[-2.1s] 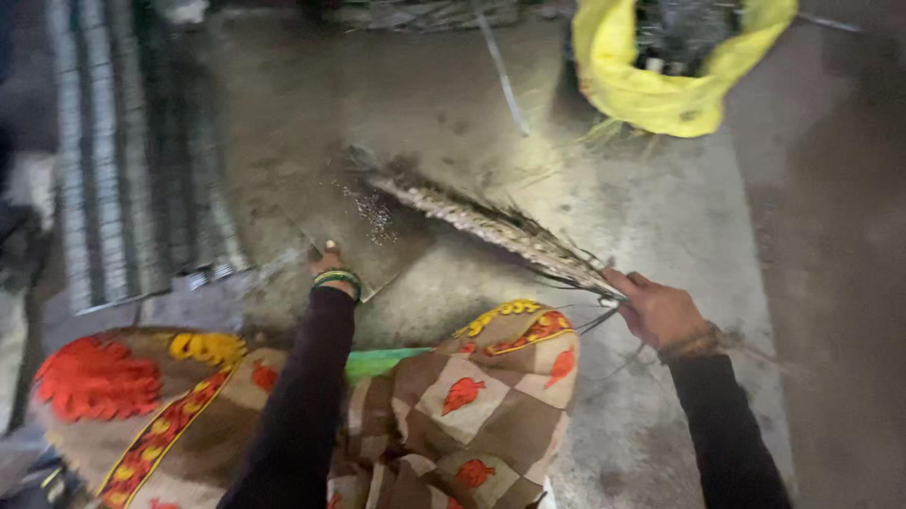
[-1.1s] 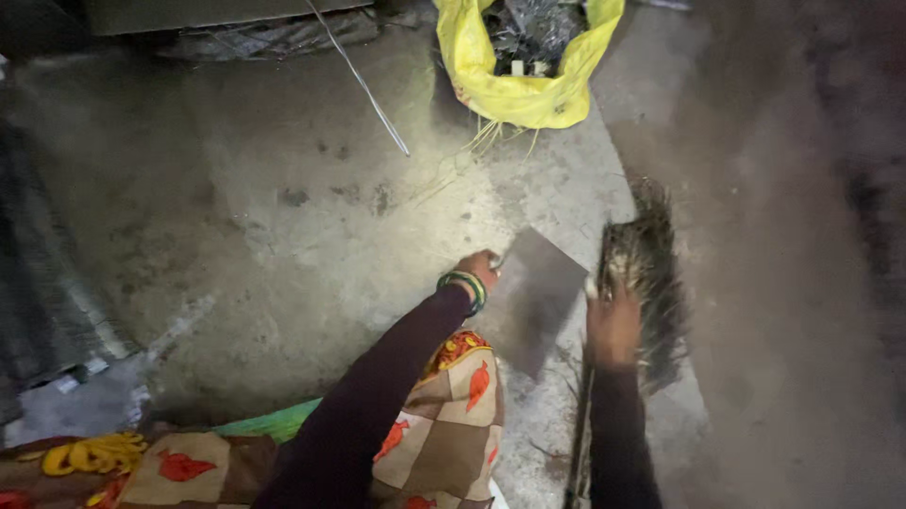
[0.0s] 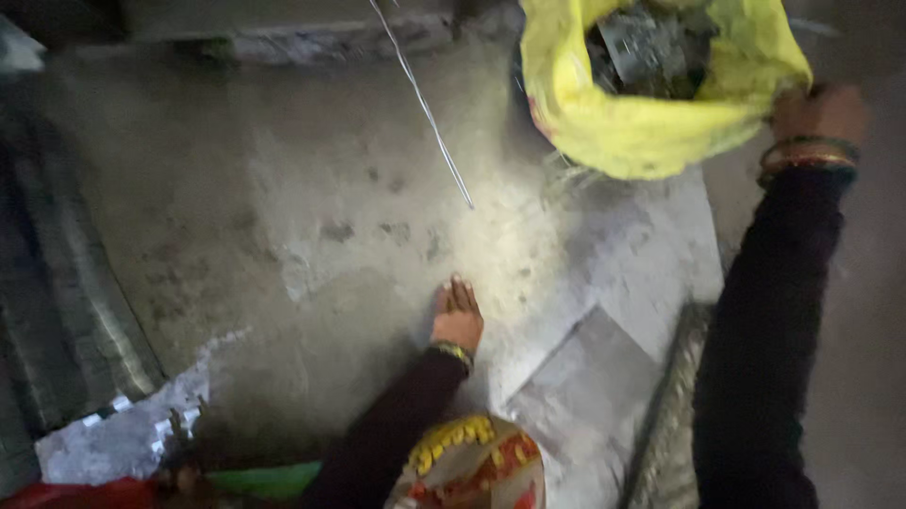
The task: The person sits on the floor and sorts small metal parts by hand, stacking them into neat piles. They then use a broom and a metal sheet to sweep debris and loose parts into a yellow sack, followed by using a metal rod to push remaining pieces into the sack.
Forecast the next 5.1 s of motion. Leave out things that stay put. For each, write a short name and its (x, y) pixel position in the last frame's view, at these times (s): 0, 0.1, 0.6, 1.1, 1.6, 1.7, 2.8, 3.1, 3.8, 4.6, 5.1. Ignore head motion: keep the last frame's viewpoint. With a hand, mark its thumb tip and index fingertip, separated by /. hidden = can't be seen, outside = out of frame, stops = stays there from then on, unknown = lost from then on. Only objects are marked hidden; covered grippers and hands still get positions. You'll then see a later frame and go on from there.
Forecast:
yellow sack of scrap: (658, 73) (645, 77) (637, 70) (624, 47) (639, 69) (644, 60) (616, 92) (616, 92) (616, 92) (635, 13) (642, 51)
long hooked metal rod: (408, 73) (408, 73) (408, 73) (408, 73) (408, 73) (408, 73) (482, 221) (487, 273) (672, 140) (674, 173) (652, 136)
left hand: (468, 313)/(465, 284) (469, 316)/(465, 287) (468, 315)/(463, 288) (464, 310)/(457, 282) (465, 319)/(461, 292) (463, 318)/(459, 291) (485, 295)/(477, 272) (485, 310)/(508, 292) (552, 178)/(531, 157) (562, 16)/outside (553, 36)/outside
right hand: (805, 90)/(802, 105) (782, 42)/(784, 56) outside outside (652, 122)/(647, 107) (670, 95)/(663, 85) (608, 460)/(613, 434) outside (805, 393)/(803, 350) (809, 322)/(788, 289) (746, 309)/(738, 274)

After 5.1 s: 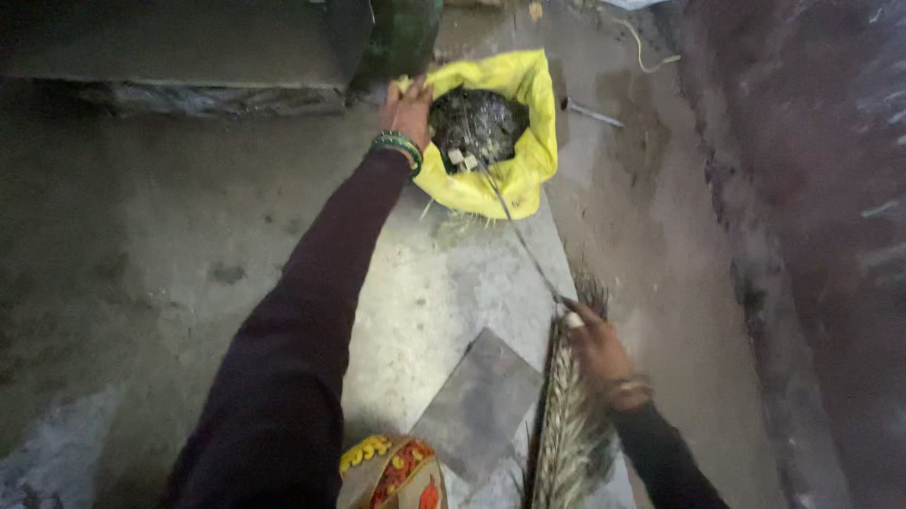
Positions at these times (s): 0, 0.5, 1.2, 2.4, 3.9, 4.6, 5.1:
yellow sack of scrap: (481, 134) (460, 128) stops
long hooked metal rod: (498, 195) (502, 194) (478, 186) (605, 278) (255, 178) (228, 145) (210, 123)
left hand: (416, 121)/(428, 76) (378, 244)/(392, 210) (211, 435)/(217, 403) (117, 506)/(121, 469) (166, 402)/(153, 368) (206, 387)/(196, 361) (204, 383)/(186, 359)
right hand: (577, 320)/(568, 293) (641, 354)/(634, 322) (556, 286)/(558, 280) (639, 331)/(638, 313) (263, 348)/(275, 308) outside (248, 283)/(245, 252)

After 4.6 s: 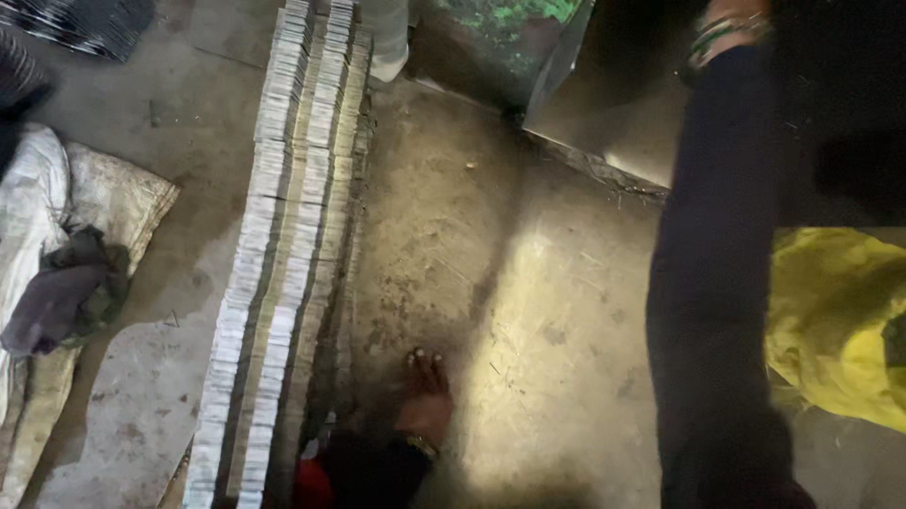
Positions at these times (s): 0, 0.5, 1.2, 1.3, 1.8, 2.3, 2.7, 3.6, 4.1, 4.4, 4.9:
long hooked metal rod: (612, 233) (603, 191) (600, 207) (600, 209) (598, 218) hidden hidden hidden hidden (572, 263) (576, 291)
heap of notched metal plates: hidden hidden (547, 270) (544, 293) (544, 293) (548, 303) (535, 286) (530, 302) stops
right hand: (659, 33)/(651, 33) (566, 358)/(580, 329) (726, 72)/(734, 59) (702, 119)/(709, 105) (527, 472)/(542, 444) (639, 15)/outside (618, 99)/(631, 58) (661, 71)/(655, 56) (640, 118)/(654, 111) (557, 493)/(578, 467) (716, 98)/(717, 94)

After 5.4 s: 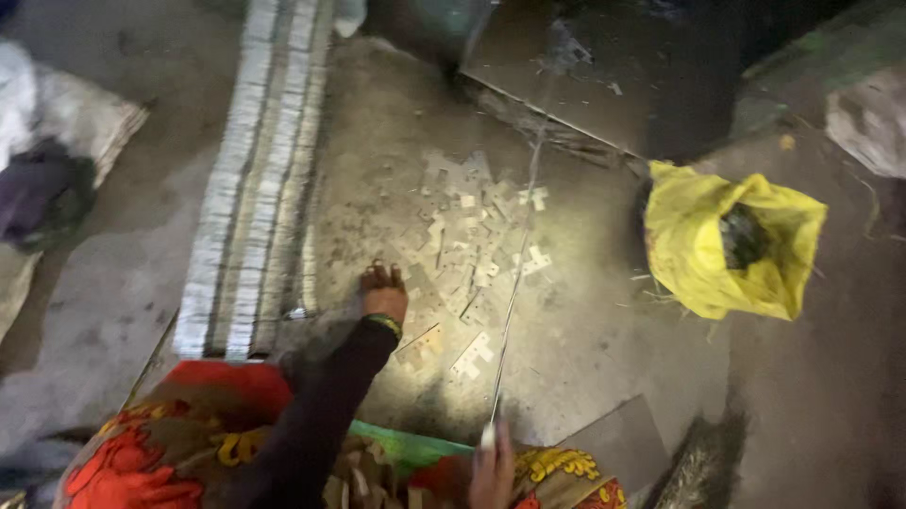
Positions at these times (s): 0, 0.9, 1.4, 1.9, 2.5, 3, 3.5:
long hooked metal rod: (527, 233) (565, 278) outside (560, 132) (613, 171) (582, 183) (633, 302)
left hand: (400, 283)/(397, 262) (398, 284)/(397, 262) (401, 290)/(398, 265) (402, 286)/(400, 264) (418, 415)/(427, 387) (402, 393)/(408, 374) (409, 418)/(420, 402)
right hand: (490, 439)/(502, 413) (521, 485)/(536, 454) (590, 68)/(578, 65) (557, 258)/(559, 241) (588, 348)/(574, 354) (575, 342)/(580, 320) (578, 472)/(592, 461)

